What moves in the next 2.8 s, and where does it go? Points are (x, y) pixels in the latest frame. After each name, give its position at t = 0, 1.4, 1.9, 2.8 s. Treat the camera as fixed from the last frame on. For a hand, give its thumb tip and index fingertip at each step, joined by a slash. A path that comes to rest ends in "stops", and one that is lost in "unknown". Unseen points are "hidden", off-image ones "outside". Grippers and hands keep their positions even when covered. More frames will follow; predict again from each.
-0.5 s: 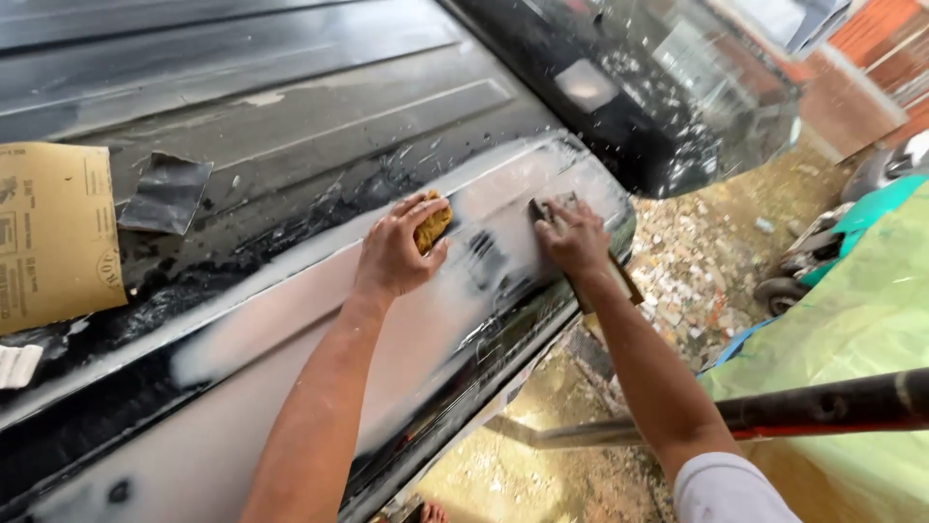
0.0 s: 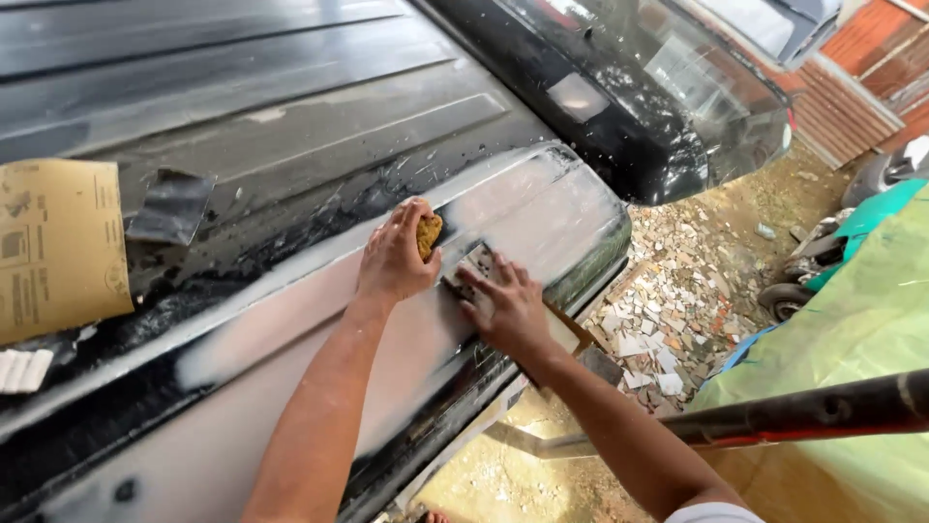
yellow-brown sponge: (427, 232) (445, 187) (432, 193) (432, 191)
sanding block wrapped in sandpaper: (520, 312) (531, 314) (594, 282) (557, 293)
left hand: (437, 257)/(432, 223) (439, 207)/(454, 185) (431, 212)/(437, 187) (430, 211)/(438, 184)
right hand: (472, 285)/(473, 262) (488, 290)/(496, 257) (540, 252)/(566, 227) (511, 268)/(529, 244)

